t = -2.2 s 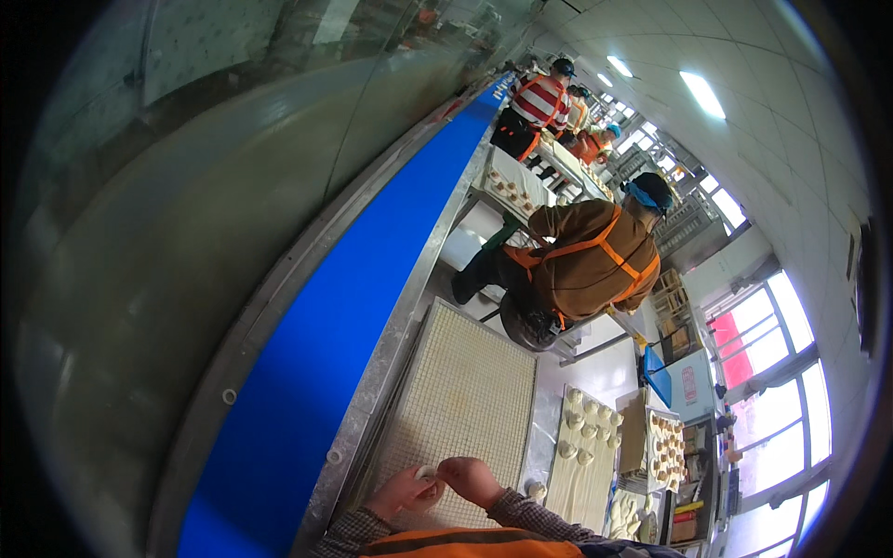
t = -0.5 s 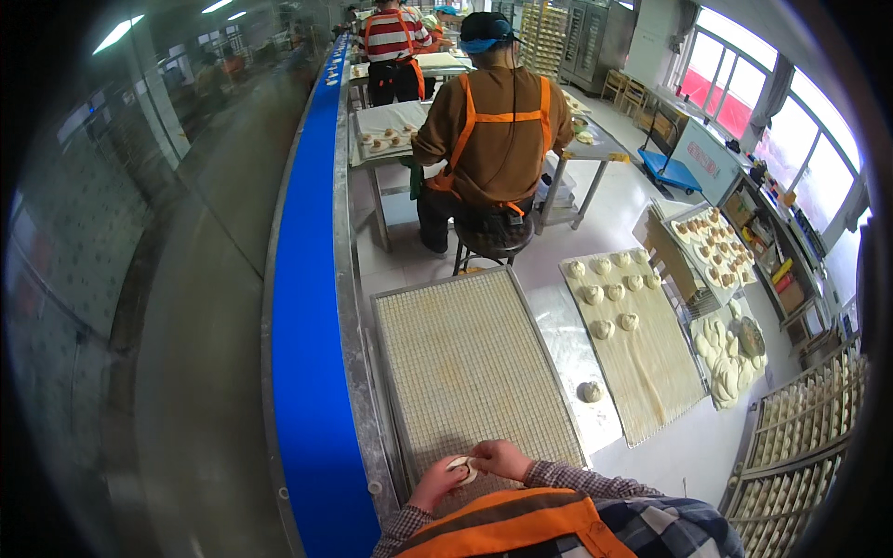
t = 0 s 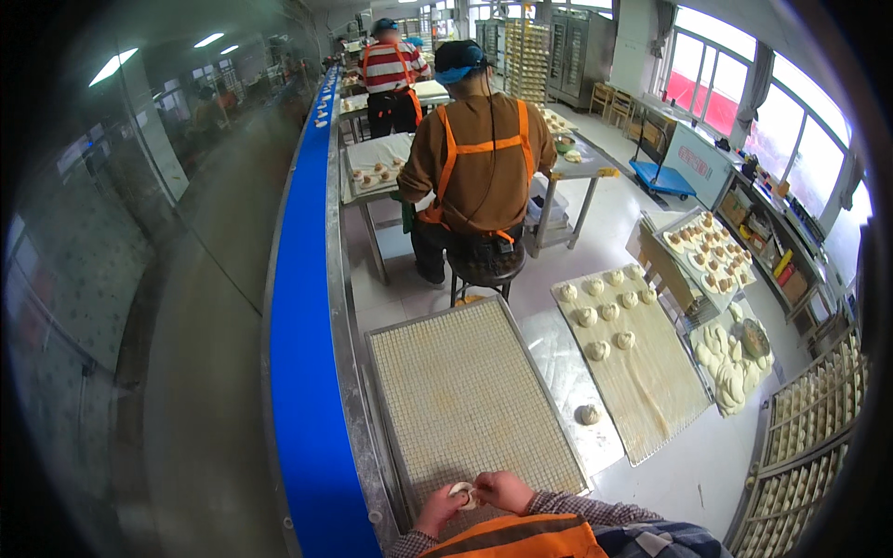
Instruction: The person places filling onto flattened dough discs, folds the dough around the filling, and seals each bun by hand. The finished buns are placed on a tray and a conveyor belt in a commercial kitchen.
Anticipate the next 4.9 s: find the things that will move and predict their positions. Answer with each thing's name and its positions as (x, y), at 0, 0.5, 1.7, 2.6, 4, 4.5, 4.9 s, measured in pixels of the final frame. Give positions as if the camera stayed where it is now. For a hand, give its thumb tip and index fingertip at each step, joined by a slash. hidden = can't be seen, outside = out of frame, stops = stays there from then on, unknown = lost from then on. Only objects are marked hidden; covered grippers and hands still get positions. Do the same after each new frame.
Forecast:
pleated white bun: (463, 495) (467, 492) (468, 479) (476, 484) (557, 447) (657, 330) (652, 331)
wire mesh tray: (472, 405) (472, 405) (472, 405) (472, 405) (472, 405) (448, 434) (466, 424)
left hand: (466, 492)/(468, 488) (466, 484)/(471, 482) (452, 468)/(471, 470) (462, 467)/(478, 469) (532, 421)/(556, 426) (428, 513)/(399, 510) (415, 517)/(387, 519)
right hand: (475, 494)/(476, 490) (480, 491)/(479, 485) (481, 478)/(483, 471) (490, 480)/(490, 474) (568, 460)/(566, 431) (654, 341)/(660, 329) (567, 474)/(569, 463)

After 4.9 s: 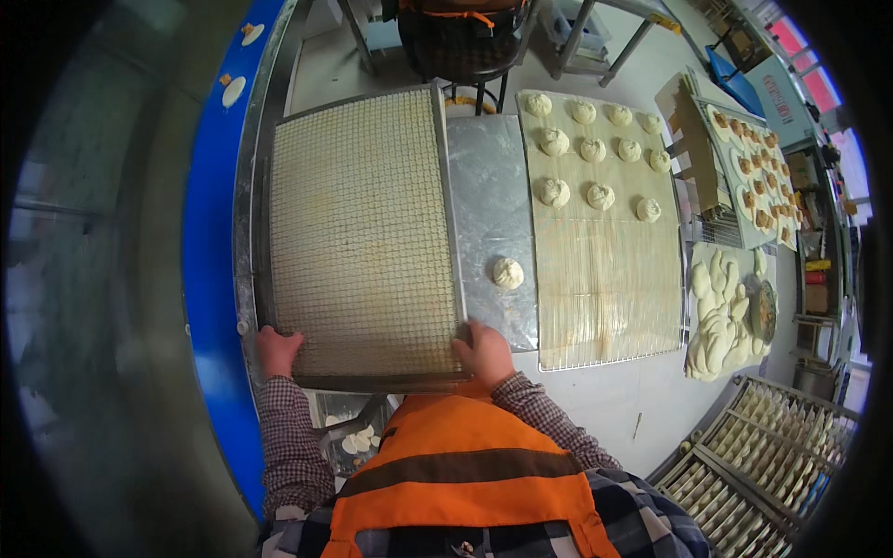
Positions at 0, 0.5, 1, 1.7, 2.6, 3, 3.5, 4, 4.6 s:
wire mesh tray: (366, 237) (360, 259) (319, 520) (453, 497) (380, 494) (380, 494) (380, 494) (380, 494) hidden
dough disc with filling: hidden hidden (236, 157) (236, 157) (236, 157) (297, 438) (293, 501) (289, 509) (299, 365)
dough disc with filling: hidden hidden (242, 95) (242, 95) (242, 95) (242, 95) (246, 418) (250, 471) (299, 291)
dough disc with filling: hidden hidden hidden hidden (164, 270) (164, 270) (164, 270) (164, 270) (204, 420)
left hand: (296, 335)/(273, 333) (295, 339)/(295, 342) outside (502, 529)/(500, 523) (294, 474)/(289, 465) (257, 457)/(257, 456) (298, 501)/(290, 501) (303, 514)/(300, 506) (250, 413)/(227, 412)
right hand: (457, 342)/(467, 328) (505, 313)/(504, 322) (313, 457)/(317, 451) (404, 465)/(406, 460) (231, 391)/(220, 388) (264, 450)/(256, 444) (244, 413)/(234, 409) (257, 472)/(253, 457) (240, 267)/(221, 251)

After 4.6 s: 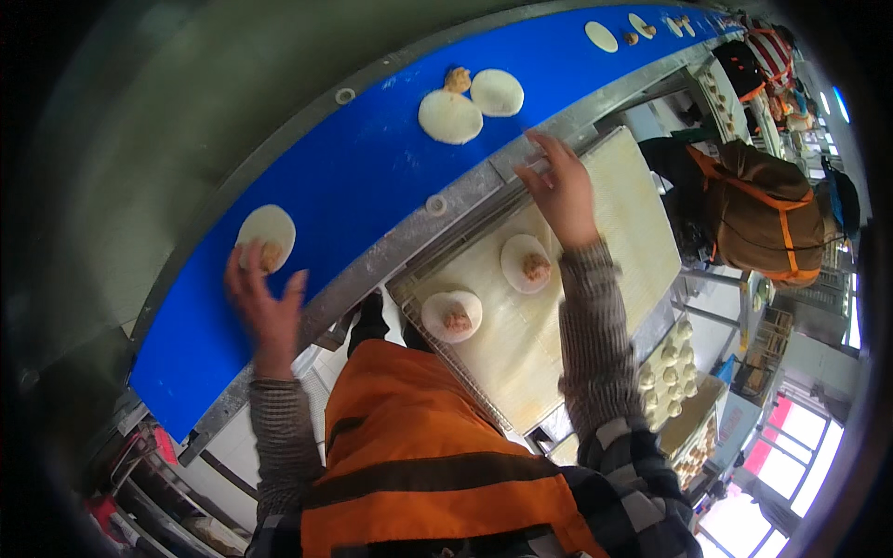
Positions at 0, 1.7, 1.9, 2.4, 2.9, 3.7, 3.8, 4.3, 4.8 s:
dough disc with filling: (265, 239) hidden (563, 236) stops
dough disc with filling: (601, 36) (601, 36) (342, 157) (261, 232) (215, 323) (606, 185) stops
dough disc with filling: (640, 25) (640, 25) (640, 25) (396, 126) (379, 132) (632, 185) stops
dough disc with filling: hidden (605, 44) (605, 44) (605, 44) (605, 44) (369, 176) (351, 195) (258, 265) (206, 321)
dough disc with filling: hidden (630, 35) (630, 35) (630, 35) (630, 35) (630, 35) (630, 35) (372, 173) (456, 175)
lump of meat filling: (631, 38) (631, 38) (403, 125) (253, 230) (223, 322) (451, 229) (480, 219) (589, 187) (589, 187)
lump of meat filling: hidden hidden (605, 10) (605, 10) (605, 10) (605, 10) (472, 64) (377, 152) (458, 181)
left hand: (315, 279)/(286, 246) (391, 115)/(364, 87) (397, 167)/(384, 134) (250, 269)/(237, 242) (206, 327)/(205, 317) (378, 155)/(380, 123) (353, 182)/(360, 152) (255, 287)/(228, 255) (211, 316)/(208, 305)
right hand: (519, 174)/(529, 139) (487, 127)/(485, 93) (399, 156)/(389, 137) (409, 141)/(416, 135) (355, 175)/(364, 159) (496, 91)/(497, 69) (452, 87)/(448, 69) (376, 174)/(388, 146) (415, 191)/(432, 159)

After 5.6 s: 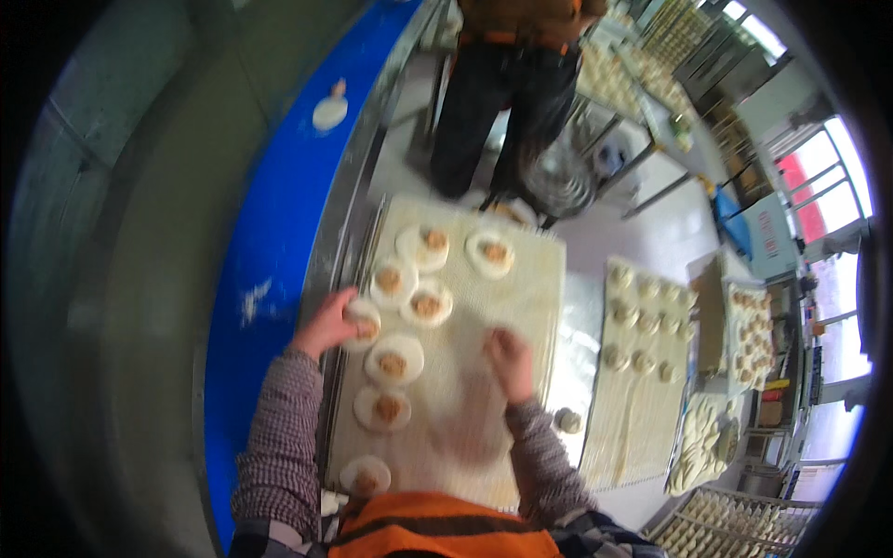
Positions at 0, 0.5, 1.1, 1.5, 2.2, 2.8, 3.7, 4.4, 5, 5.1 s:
dough disc with filling: (359, 322) (392, 313) (382, 394) (479, 306) stops
dough disc with filling: (329, 113) (329, 113) (329, 113) (329, 113) (246, 434) (254, 485) (362, 447) (352, 445) (360, 455) (361, 457)
left hand: (369, 331)/(356, 288) (384, 338)/(375, 315) (368, 415)/(370, 384) (264, 315)/(250, 288) (262, 442)/(227, 414) (271, 484)/(248, 458) (357, 448)/(364, 430) (352, 445)/(359, 429) (366, 459)/(368, 439) (366, 459)/(368, 439)
right hand: (489, 338)/(489, 332) (450, 400)/(452, 390) (378, 408)/(378, 375) (509, 318)/(531, 300) (455, 388)/(456, 373) (342, 430)/(341, 418) (376, 445)/(379, 440) (367, 449)/(371, 437) (369, 456)/(375, 445) (370, 457)/(376, 447)

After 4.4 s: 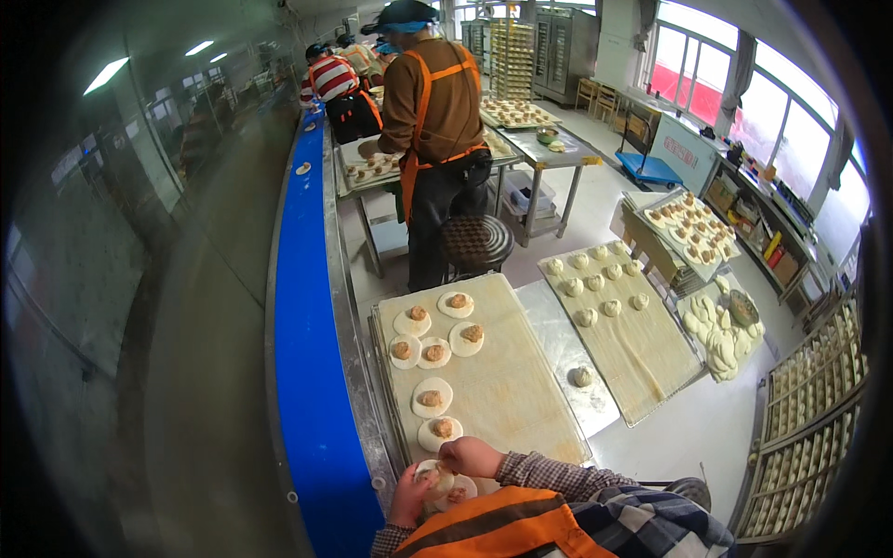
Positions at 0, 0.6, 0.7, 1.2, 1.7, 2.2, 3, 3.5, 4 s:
dough disc with filling: (433, 477) (443, 483) (444, 483) (446, 482) (459, 466) (530, 442) (620, 409) (615, 396) (609, 390)
left hand: (431, 473)/(432, 464) (448, 482)/(443, 471) (448, 482)/(444, 471) (451, 482)/(447, 471) (460, 466)/(465, 460) (525, 444)/(518, 433) (610, 416)/(604, 405) (610, 393)/(607, 389) (598, 392)/(599, 391)
right hand: (443, 467)/(442, 459) (448, 472)/(448, 465) (449, 473)/(450, 466) (451, 471)/(452, 465) (472, 452)/(471, 452) (544, 438)/(544, 435) (625, 407)/(621, 401) (617, 399)/(615, 396) (609, 395)/(608, 387)

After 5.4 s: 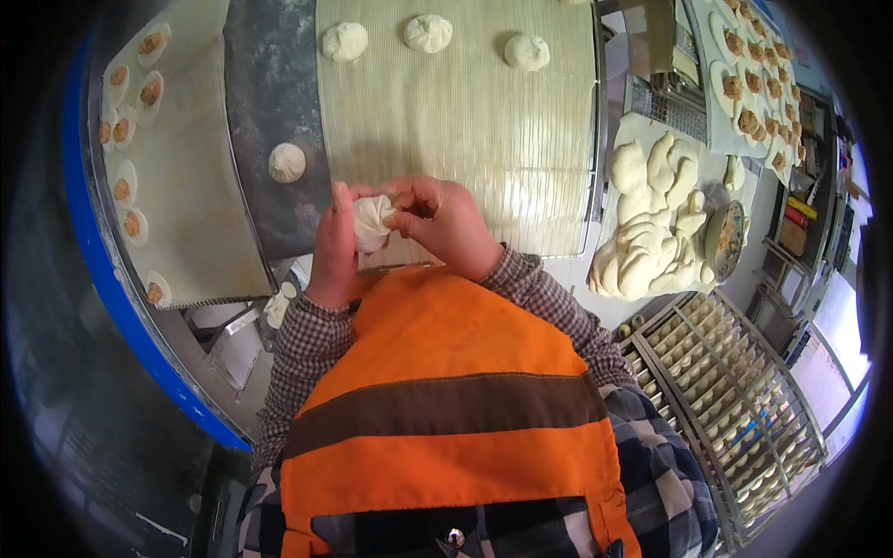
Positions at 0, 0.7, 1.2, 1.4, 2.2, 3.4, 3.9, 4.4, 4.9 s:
pleated white bun: (526, 53) (526, 53) (526, 53) (526, 53) (527, 57) (504, 27) stops
pleated white bun: (286, 162) (286, 162) (286, 162) (286, 162) (286, 162) (290, 170) (572, 116) (564, 111) (564, 111)
dough disc with filling: (371, 222) (351, 215) (349, 210) (377, 211) (588, 42) (575, 42) stops
left hand: (335, 185)/(381, 194) (341, 181)/(364, 191) (338, 165)/(364, 190) (375, 158)/(401, 196) (509, 77)/(541, 47) (303, 187)/(293, 141) (318, 210)/(321, 182) (156, 109)/(138, 99) (174, 108)/(165, 83)
right hand: (392, 225)/(392, 208) (380, 218)/(381, 207) (368, 222)/(371, 210) (395, 226)/(397, 210) (569, 59)/(590, 34) (301, 190)/(284, 142) (564, 129)/(589, 113) (543, 153)/(559, 125) (426, 192)/(426, 178)

